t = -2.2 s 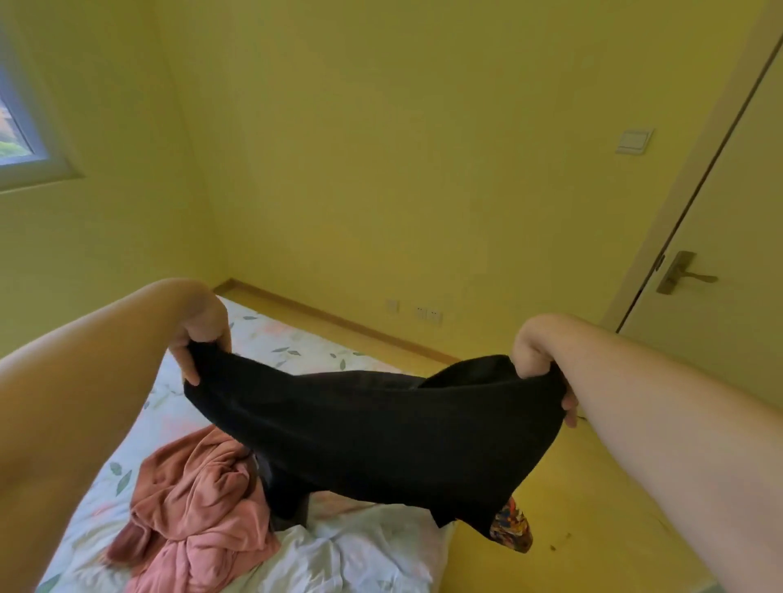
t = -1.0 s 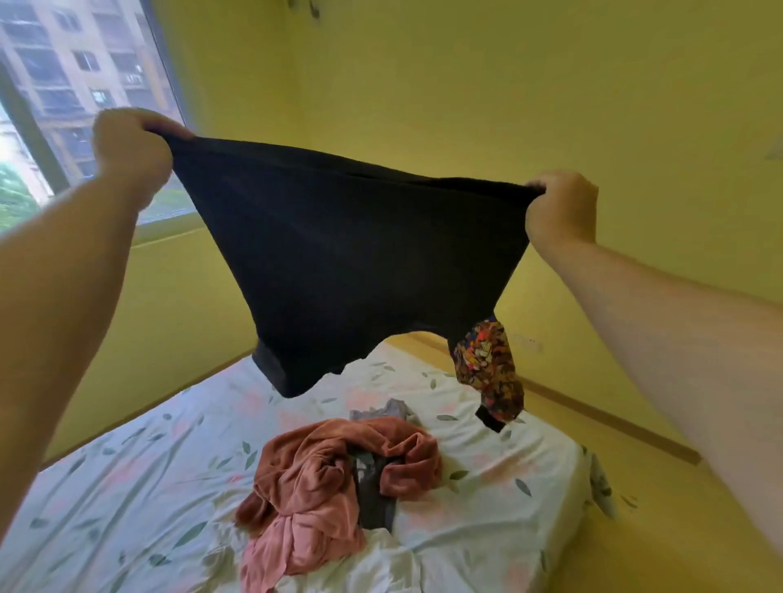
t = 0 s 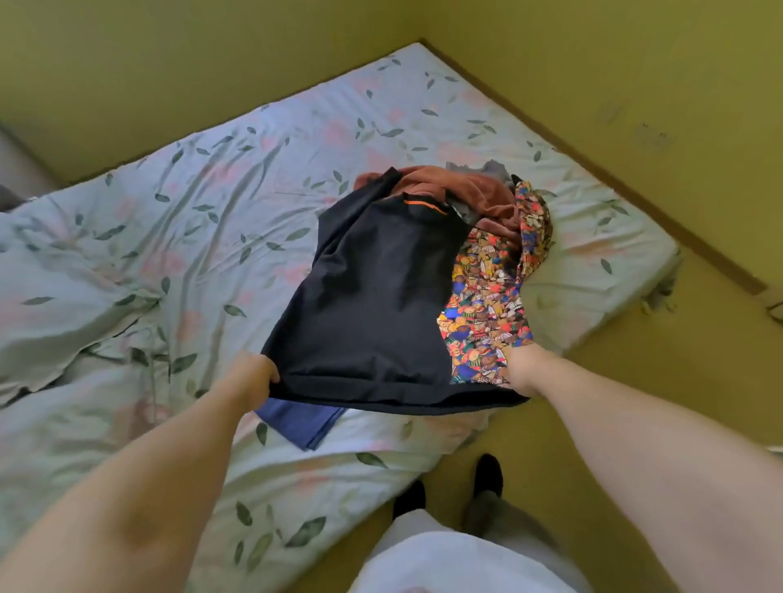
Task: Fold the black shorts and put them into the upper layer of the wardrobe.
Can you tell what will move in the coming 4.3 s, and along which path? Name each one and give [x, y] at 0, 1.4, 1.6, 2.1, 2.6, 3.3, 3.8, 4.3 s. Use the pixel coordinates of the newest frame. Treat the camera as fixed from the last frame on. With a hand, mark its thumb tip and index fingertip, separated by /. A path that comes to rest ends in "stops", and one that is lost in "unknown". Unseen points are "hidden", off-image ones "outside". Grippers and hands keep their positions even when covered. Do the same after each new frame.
black sweatshirt with colorful bear print: [404, 300] [396, 334] [396, 334] [396, 334] [392, 323] [435, 292] [443, 292] [417, 317]
left hand: [256, 382]/[274, 384] [289, 460]/[288, 463] [331, 428]/[330, 429] [477, 341]/[473, 343] [531, 280]/[510, 279] [601, 240]/[592, 243] [469, 218]/[454, 214] [473, 336]/[469, 350]
right hand: [519, 375]/[519, 367] [494, 465]/[483, 462] [513, 442]/[501, 439] [568, 356]/[563, 366] [576, 296]/[569, 296] [555, 292]/[547, 295] [507, 272]/[501, 250] [523, 296]/[518, 291]

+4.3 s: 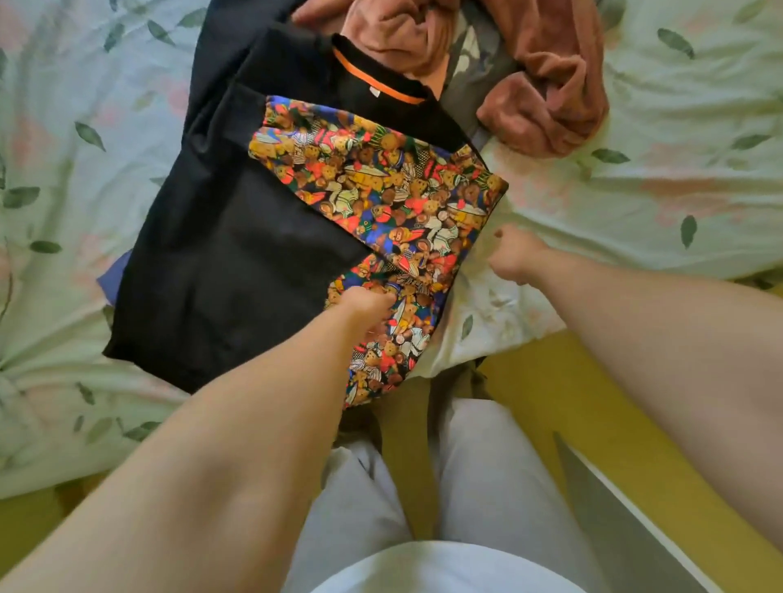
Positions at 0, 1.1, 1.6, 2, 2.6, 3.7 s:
black sweatshirt with colorful bear print: [312, 238] [335, 235] [308, 240] [306, 239] [322, 248] [275, 234]
left hand: [391, 293]/[380, 309] [258, 180]/[254, 188] [246, 152]/[248, 163] [251, 158]/[217, 160] [213, 121]/[212, 99] outside/[57, 1]
right hand: [497, 255]/[501, 238] [451, 206]/[451, 183] [330, 210]/[321, 180] [303, 190]/[300, 161] [302, 209]/[286, 181] [299, 215]/[281, 172]

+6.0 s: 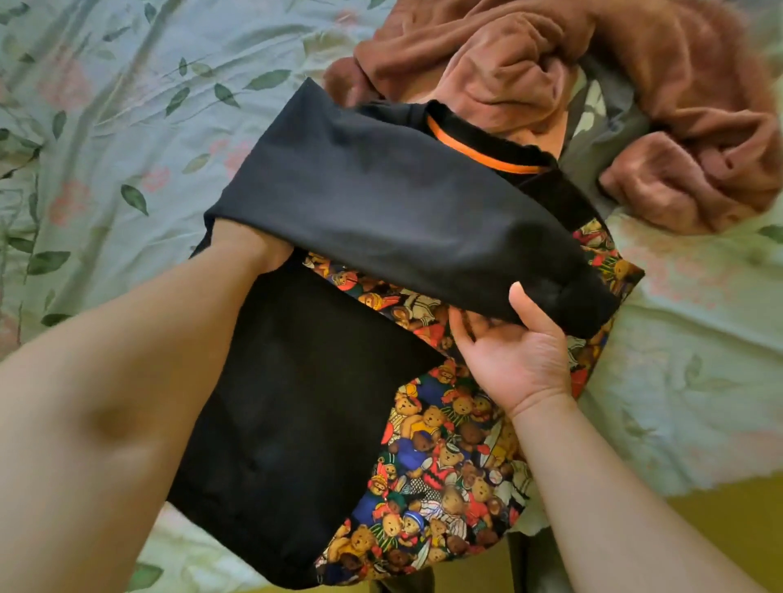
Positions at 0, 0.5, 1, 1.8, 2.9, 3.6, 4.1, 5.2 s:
black sweatshirt with colorful bear print: hidden [392, 335] [401, 335] [403, 333] [414, 328] [409, 329] [436, 217] [380, 328]

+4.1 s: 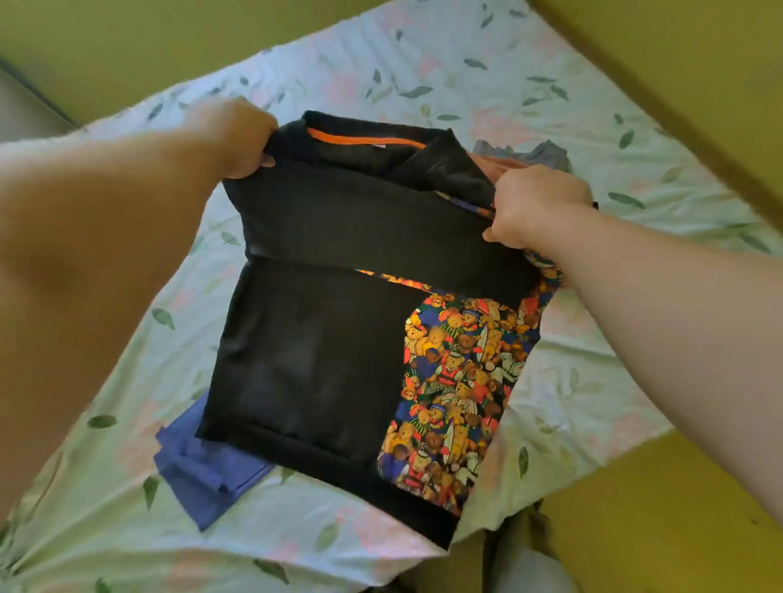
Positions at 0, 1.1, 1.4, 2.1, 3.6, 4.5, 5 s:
black sweatshirt with colorful bear print: [373, 306] [357, 382] [355, 382] [368, 388] [381, 381] [489, 469] [495, 445]
left hand: [268, 160]/[254, 148] [247, 427]/[252, 387] [241, 449]/[254, 403] [383, 378]/[378, 349] [479, 458]/[455, 412] outside/[581, 490] [351, 358]/[342, 368]
right hand: [495, 226]/[511, 210] [427, 479]/[419, 471] [427, 535]/[404, 496] [498, 380]/[515, 379] [470, 402]/[473, 404] [627, 483]/[630, 469] [643, 402]/[644, 400]

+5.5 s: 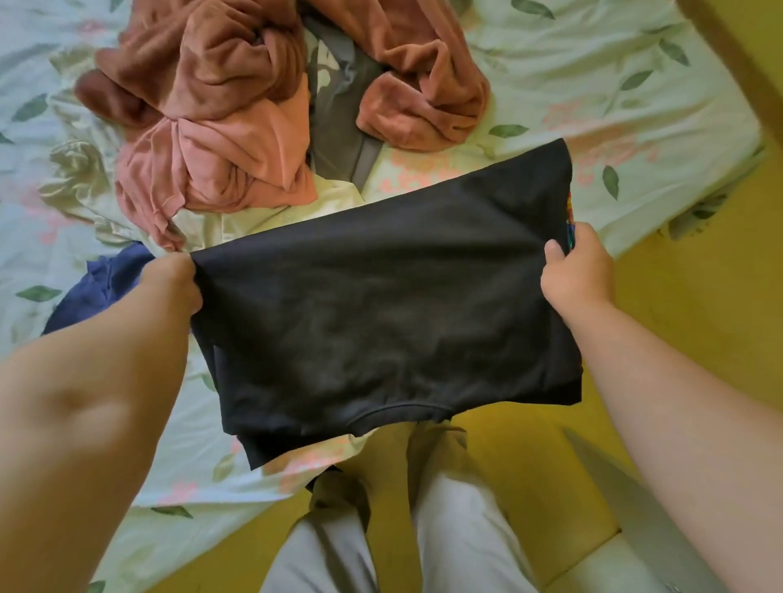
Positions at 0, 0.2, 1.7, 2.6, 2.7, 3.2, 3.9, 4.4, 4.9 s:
black sweatshirt with colorful bear print: [391, 306] [395, 303] [289, 337] [284, 330] [295, 331] [300, 333] [286, 335] stops
left hand: [219, 256]/[261, 273] [181, 253]/[156, 262] [264, 391]/[255, 378] [243, 415]/[223, 406] [237, 420]/[225, 411] [198, 323]/[212, 335] [230, 403]/[255, 373] [229, 407]/[265, 368] [236, 414]/[255, 364]
right hand: [554, 239]/[559, 238] [546, 237]/[549, 238] [213, 336]/[217, 285] [180, 336]/[203, 300] [182, 315]/[190, 282] [232, 269]/[237, 231] [400, 336]/[373, 312] [377, 337]/[341, 336] [378, 372]/[335, 344]

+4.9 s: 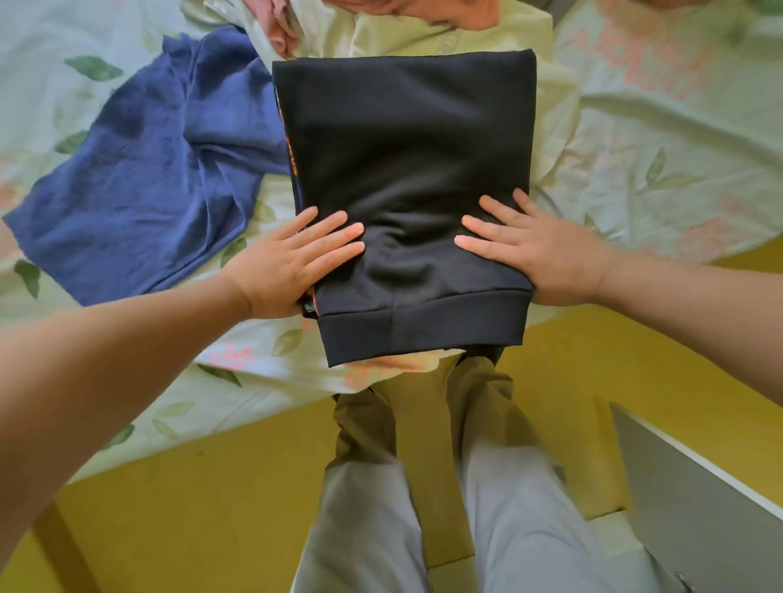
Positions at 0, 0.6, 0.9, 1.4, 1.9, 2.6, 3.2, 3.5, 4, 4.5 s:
black sweatshirt with colorful bear print: [410, 208] [430, 254] [425, 257] [429, 262] [432, 304] outside hidden hidden hidden hidden
left hand: [315, 287]/[357, 231] [317, 247]/[324, 258] [323, 243]/[307, 238] [456, 248]/[411, 183] [390, 316]/[383, 248] outside unknown
right hand: [501, 282]/[462, 232] [518, 242]/[503, 262] [504, 229]/[512, 247] [498, 230]/[507, 176] [505, 280]/[500, 255] outside unknown

